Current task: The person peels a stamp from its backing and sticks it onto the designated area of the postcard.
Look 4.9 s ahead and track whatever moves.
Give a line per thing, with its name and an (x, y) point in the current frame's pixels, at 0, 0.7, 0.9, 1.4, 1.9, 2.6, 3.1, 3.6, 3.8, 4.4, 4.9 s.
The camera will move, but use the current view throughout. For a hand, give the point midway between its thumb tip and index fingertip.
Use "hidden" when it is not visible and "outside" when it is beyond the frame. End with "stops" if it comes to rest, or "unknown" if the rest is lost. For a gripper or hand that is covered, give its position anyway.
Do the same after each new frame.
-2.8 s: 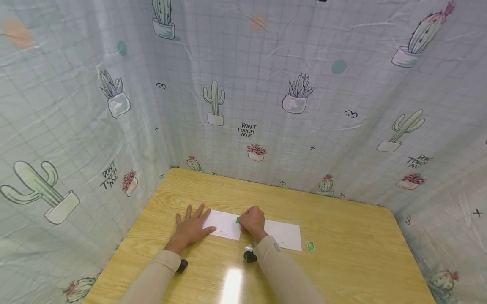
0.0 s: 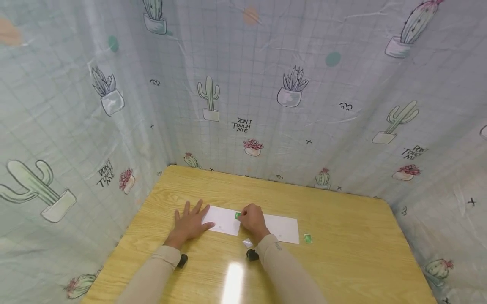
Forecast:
left hand: (209, 214) (209, 214) (211, 213) (226, 203) (241, 199) unknown
right hand: (240, 220) (244, 216) (246, 212) (252, 201) (260, 195) unknown

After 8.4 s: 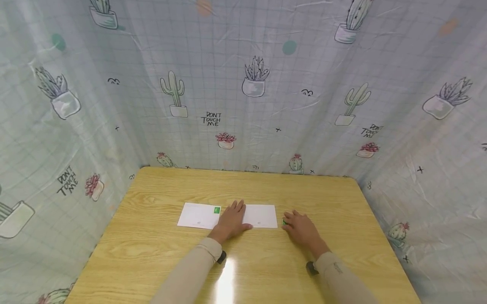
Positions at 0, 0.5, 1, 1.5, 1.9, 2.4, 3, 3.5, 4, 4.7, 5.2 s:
green postage stamp: (286, 222) hidden hidden hidden hidden hidden hidden (284, 198) (281, 193) (276, 192) (275, 190)
right hand: (282, 223) (282, 224) (283, 222) (285, 218) (286, 214) (285, 209) (283, 203) (281, 198) (278, 193) (276, 191) (274, 190)

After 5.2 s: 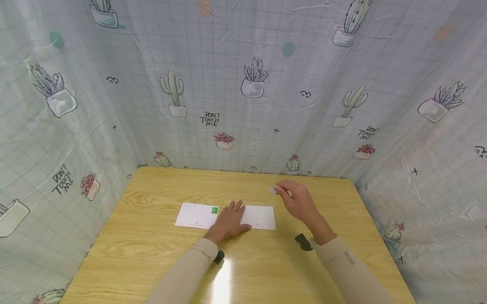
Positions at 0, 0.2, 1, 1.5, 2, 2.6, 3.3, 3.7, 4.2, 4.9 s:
green postage stamp: (273, 190) (273, 191) (270, 196) (268, 196) stops
right hand: (272, 190) (272, 190) (267, 193) (265, 193) (263, 193) (262, 195) (262, 196) (261, 197) (264, 197) (271, 193)

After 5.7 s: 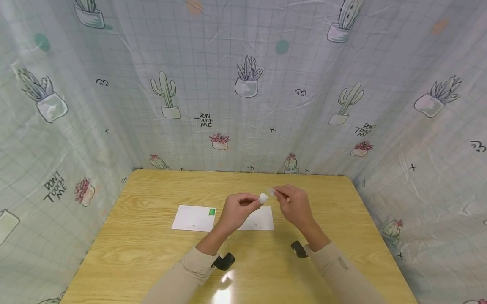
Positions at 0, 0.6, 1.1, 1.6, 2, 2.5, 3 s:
small white stamp backing paper: (273, 192) (287, 202) (275, 238) stops
right hand: (273, 192) (287, 202) (292, 221) (269, 200) (263, 199) stops

